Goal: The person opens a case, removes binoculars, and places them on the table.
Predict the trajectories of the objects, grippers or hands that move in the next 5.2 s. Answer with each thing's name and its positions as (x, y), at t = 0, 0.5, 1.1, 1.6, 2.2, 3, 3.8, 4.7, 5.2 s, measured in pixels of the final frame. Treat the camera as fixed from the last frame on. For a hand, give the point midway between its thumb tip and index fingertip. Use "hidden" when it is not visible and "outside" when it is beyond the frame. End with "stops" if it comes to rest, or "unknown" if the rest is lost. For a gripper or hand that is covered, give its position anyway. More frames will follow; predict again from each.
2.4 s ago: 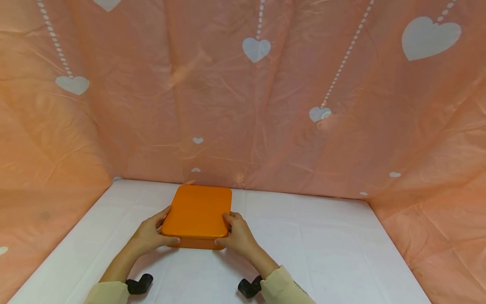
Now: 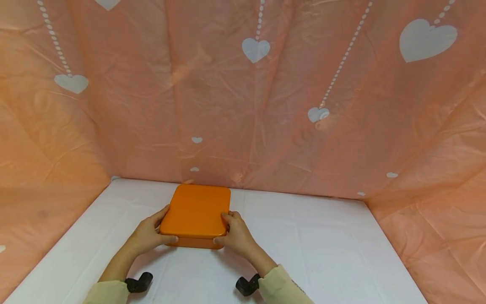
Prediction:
orange square case lid: (197, 209) (197, 210) (198, 209) (197, 209) (198, 209) (197, 209) (198, 208) (203, 200) (207, 198)
right hand: (214, 226) (214, 225) (214, 224) (215, 224) (215, 224) (215, 223) (215, 221) (222, 215) (227, 214)

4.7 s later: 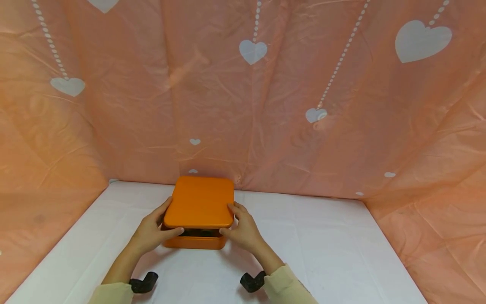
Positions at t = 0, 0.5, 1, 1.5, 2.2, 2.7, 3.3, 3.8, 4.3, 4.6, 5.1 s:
orange square case lid: (201, 202) (205, 200) (212, 199) (218, 200) (226, 201) (234, 202) (244, 203) (251, 206) (258, 208) (264, 210) (274, 214)
left hand: (174, 212) (179, 211) (186, 211) (192, 212) (200, 214) (207, 216) (217, 218) (224, 222) (233, 225) (238, 227) (249, 230)
right hand: (221, 217) (226, 215) (232, 214) (238, 215) (247, 219) (256, 219) (266, 221) (274, 223) (281, 226) (286, 228) (297, 231)

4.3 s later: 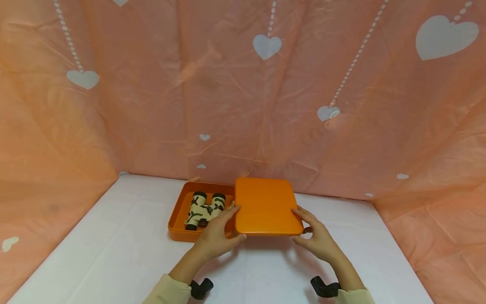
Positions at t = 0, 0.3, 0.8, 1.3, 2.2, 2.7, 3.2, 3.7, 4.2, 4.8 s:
orange square case lid: (267, 206) (272, 208) (282, 212) (288, 217) (285, 221) stops
left hand: (241, 221) (246, 223) (257, 228) (263, 232) (261, 234) (262, 234) (261, 235) (261, 235) (267, 228) (250, 212)
right hand: (289, 225) (294, 227) (305, 230) (310, 233) (305, 236) (304, 238) (303, 241) (303, 242) (299, 226) (288, 215)

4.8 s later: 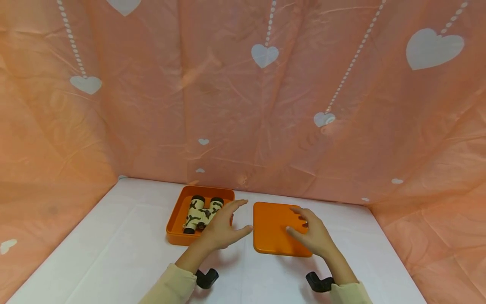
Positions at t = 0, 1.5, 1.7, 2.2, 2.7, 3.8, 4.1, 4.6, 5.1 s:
left hand: (248, 215) (176, 198) (174, 201) (174, 203) stops
right hand: (285, 219) (232, 200) (221, 200) (202, 208) (198, 215) (197, 217) (197, 217) (197, 216) (198, 213)

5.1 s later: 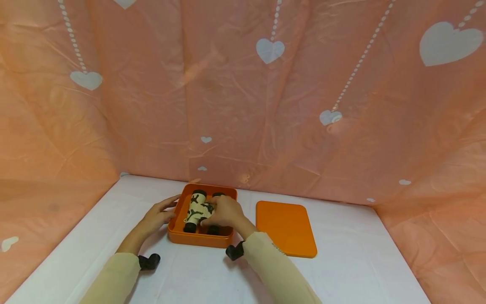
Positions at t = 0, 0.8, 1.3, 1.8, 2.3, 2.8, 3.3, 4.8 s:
camouflage binoculars: (204, 212) (201, 210) (203, 221) (210, 234) (219, 244) (228, 255) (235, 266) (240, 277)
right hand: (199, 212) (195, 213) (197, 224) (205, 239) (213, 248) (222, 259) (230, 271) (235, 285)

